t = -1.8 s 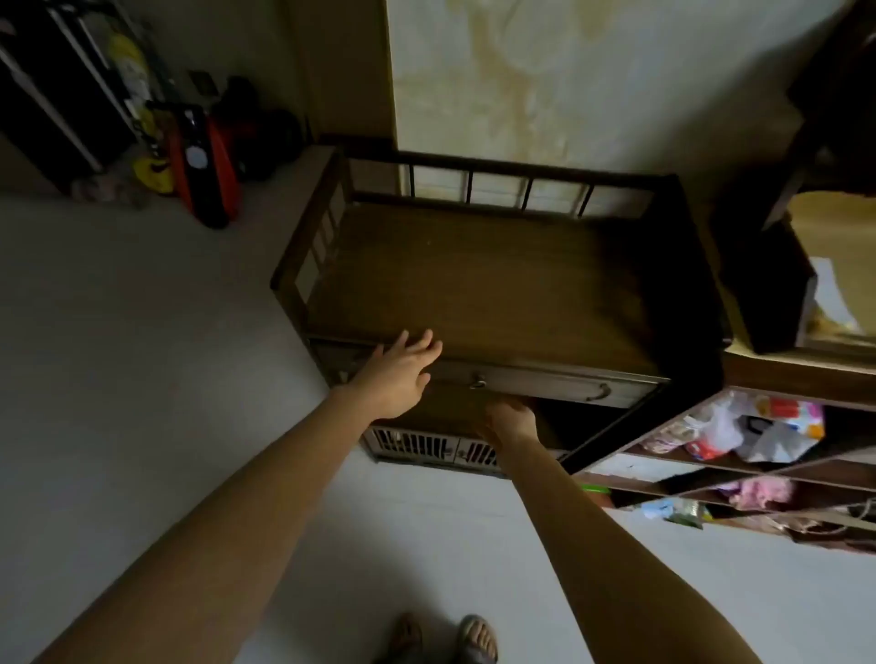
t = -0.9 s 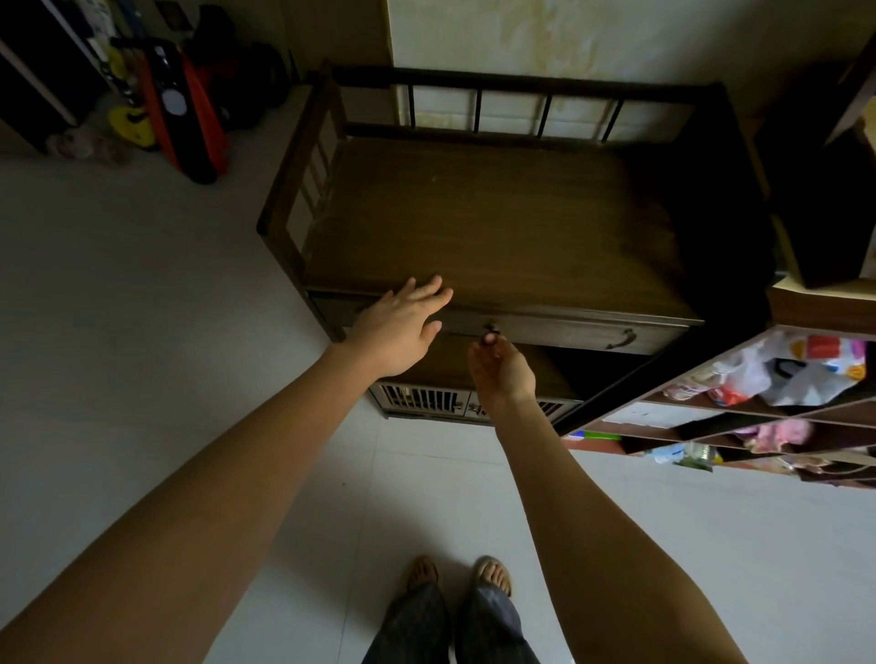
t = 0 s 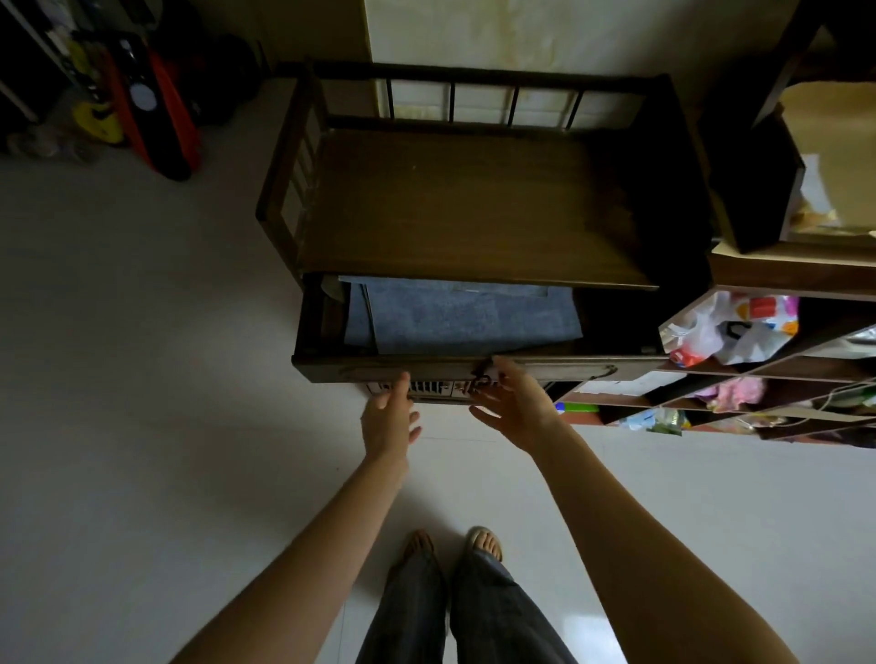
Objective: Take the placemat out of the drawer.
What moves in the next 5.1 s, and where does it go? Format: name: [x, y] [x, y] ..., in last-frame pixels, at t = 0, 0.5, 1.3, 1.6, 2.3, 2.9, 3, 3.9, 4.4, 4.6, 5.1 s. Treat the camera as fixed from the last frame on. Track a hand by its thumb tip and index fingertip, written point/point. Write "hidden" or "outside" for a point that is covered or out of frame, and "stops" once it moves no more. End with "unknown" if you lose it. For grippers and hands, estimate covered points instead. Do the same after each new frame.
dark wooden drawer: [479, 353] [475, 357] [472, 385] [477, 369] stops
stack of gray and brown placemats: [463, 316] [463, 316] [463, 316] [463, 316] [462, 327] [465, 328] [466, 325] [462, 329] [474, 348] [487, 376] [521, 429]
left hand: [408, 375]/[411, 386] [431, 362]/[422, 353] [410, 419]/[420, 428] [345, 336]/[362, 346] [377, 291]/[362, 326] [377, 288]/[357, 325] [380, 287]/[361, 324] [375, 348]/[375, 347] [377, 324]/[363, 337] [393, 323]/[377, 352] [400, 361]/[377, 377]
right hand: [489, 365]/[480, 372] [512, 354]/[511, 361] [523, 417]/[509, 437] [562, 319]/[564, 334] [533, 309]/[562, 333] [527, 296]/[549, 327] [529, 303]/[543, 329] [531, 310]/[564, 333] [543, 333]/[579, 354] [552, 370]/[583, 389] [596, 375]/[623, 380]

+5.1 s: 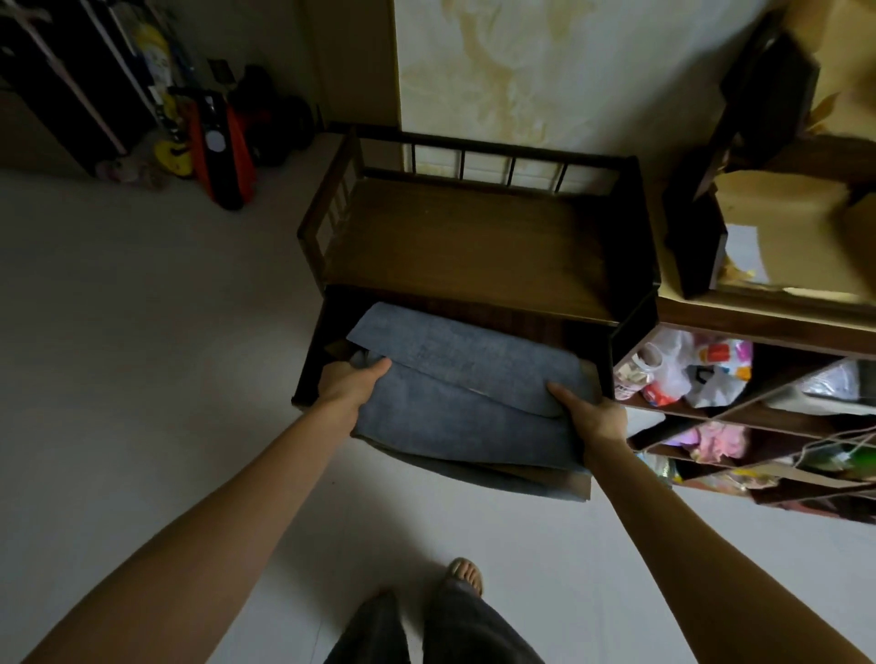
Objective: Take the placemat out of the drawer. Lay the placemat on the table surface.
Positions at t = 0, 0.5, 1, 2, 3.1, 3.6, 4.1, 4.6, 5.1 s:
stack of gray and brown placemats: [469, 398] [557, 502] outside hidden hidden hidden hidden hidden hidden
left hand: [392, 355]/[373, 370] [466, 430]/[456, 423] outside unknown
right hand: [549, 381]/[577, 393] [684, 597]/[699, 617] unknown

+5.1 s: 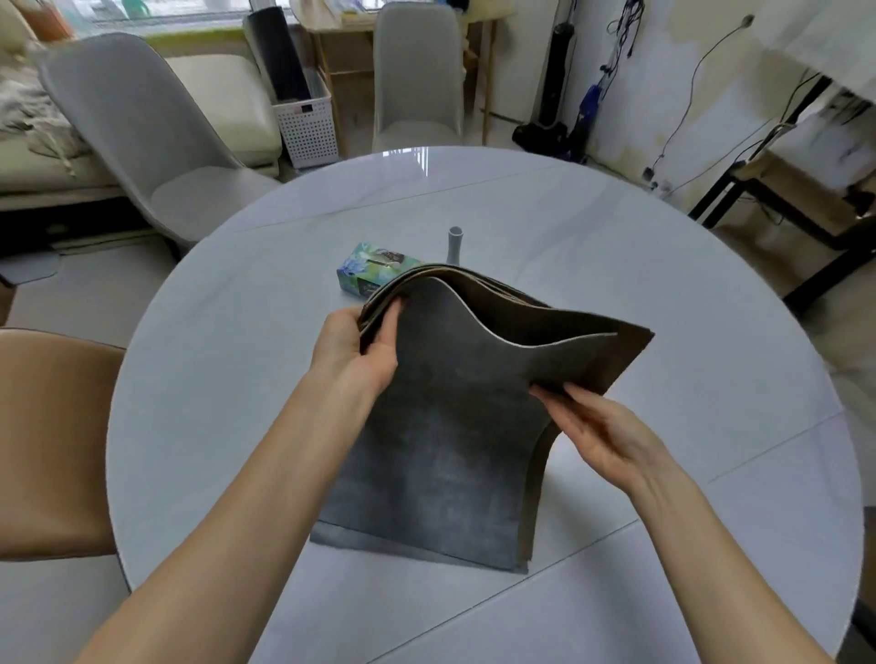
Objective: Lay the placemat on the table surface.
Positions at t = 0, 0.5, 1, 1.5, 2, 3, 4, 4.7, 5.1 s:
stack of gray and brown placemats: [458, 404] [447, 439] [419, 481] [362, 444] stops
gray placemat: [445, 424] [448, 446] [416, 490] [406, 502] [420, 511] [794, 528] [712, 523] [722, 513] [726, 518]
brown placemat: hidden hidden [518, 518] [348, 457] stops
left hand: [372, 302]/[387, 292] [393, 316]/[390, 310] [387, 341]/[377, 348] [364, 457]/[327, 421] [371, 428]/[380, 419] [750, 419]/[744, 415] [681, 602]/[647, 514] [765, 632]/[732, 582] [762, 654]/[744, 631]
right hand: [552, 395]/[541, 380] [520, 378]/[522, 404] [520, 417]/[526, 420] [492, 448]/[512, 450] [518, 463]/[515, 448] [872, 564]/outside [795, 589]/[744, 532] [836, 566]/[805, 549] [834, 560]/[808, 559]

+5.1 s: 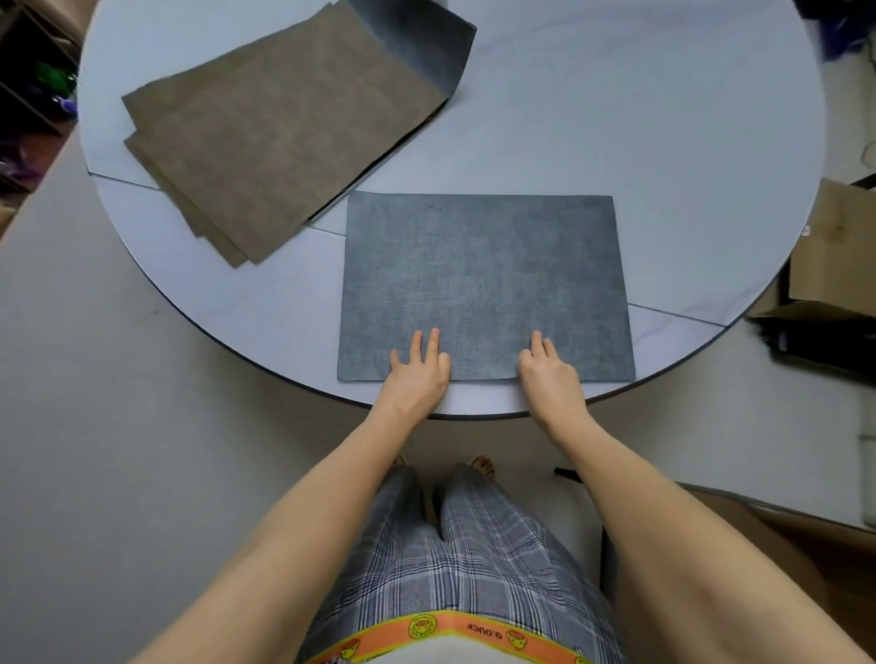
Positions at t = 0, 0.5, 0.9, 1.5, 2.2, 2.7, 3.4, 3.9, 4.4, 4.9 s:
left hand: [419, 366]/[430, 360] [413, 382]/[425, 376] [414, 384]/[428, 372] [442, 383]/[441, 357] [589, 375]/[554, 320] [598, 382]/[553, 318] [544, 350]/[530, 314] [468, 314]/[461, 299] [383, 359]/[361, 324] [413, 242]/[396, 205]
right hand: [545, 371]/[531, 364] [545, 383]/[529, 373] [544, 388]/[531, 374] [542, 369]/[555, 360] [621, 356]/[633, 364] [623, 348]/[628, 358] [570, 363]/[566, 325] [519, 327]/[514, 297] [473, 342]/[471, 304] [428, 248]/[434, 220]

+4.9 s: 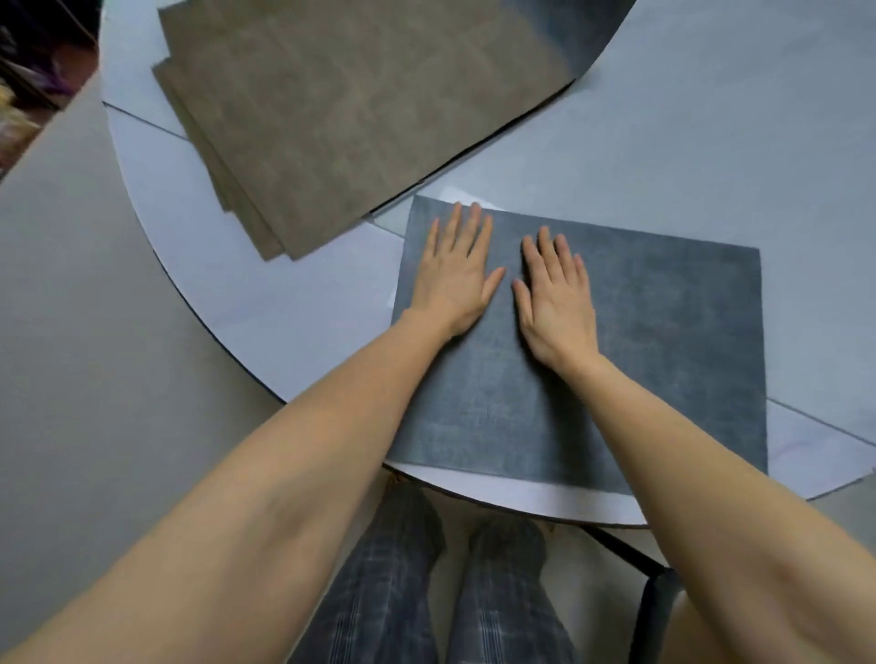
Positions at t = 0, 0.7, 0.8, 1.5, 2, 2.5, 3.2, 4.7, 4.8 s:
brown placemat: [363, 105] [363, 105] [363, 105] [363, 105] [363, 105] [363, 105] [363, 105] [410, 16] [476, 9]
left hand: [500, 266]/[486, 212] [471, 241]/[423, 198] [465, 238]/[425, 198] [531, 239]/[490, 197] [638, 271]/[614, 215] [603, 237]/[584, 205] [496, 241]/[475, 191] outside outside
right hand: [520, 279]/[531, 241] [518, 278]/[532, 237] [518, 278]/[531, 235] [702, 292]/[716, 254] [738, 274]/[761, 234] [698, 251]/[728, 209] [518, 260]/[527, 215] [525, 17]/[515, 19] outside

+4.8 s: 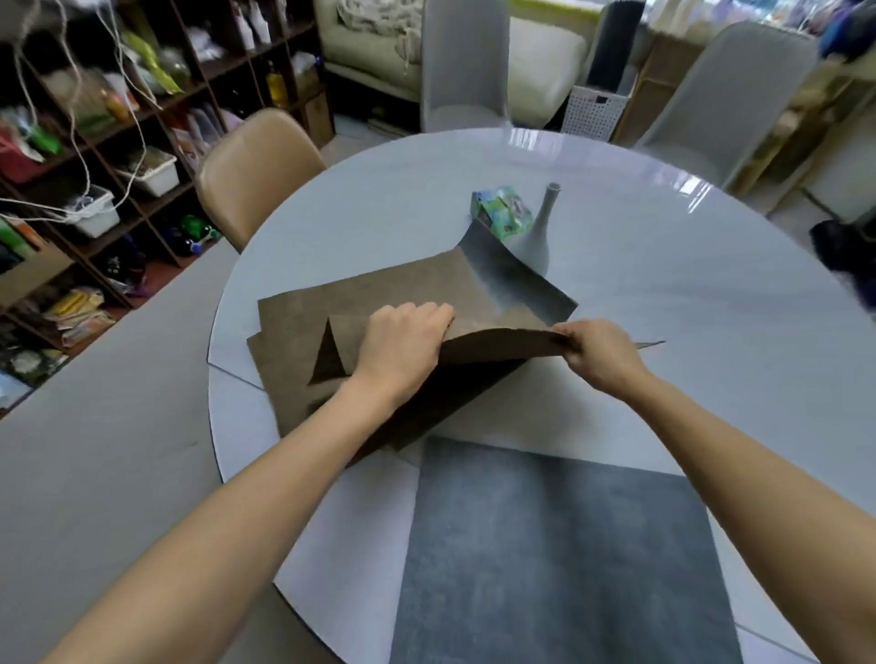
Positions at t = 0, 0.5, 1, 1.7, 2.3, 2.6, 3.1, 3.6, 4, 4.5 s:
brown placemat: [472, 335] outside outside outside [815, 298] [770, 299] [760, 377] [781, 407] [793, 416] [805, 419]
left hand: [434, 322]/[443, 325] outside outside outside outside [862, 345]/[862, 307] [856, 448]/[824, 421] outside/[832, 477] outside/[855, 485] outside/[866, 493]
right hand: [570, 346]/[551, 345] outside outside outside outside outside [871, 356]/[836, 367] outside outside outside

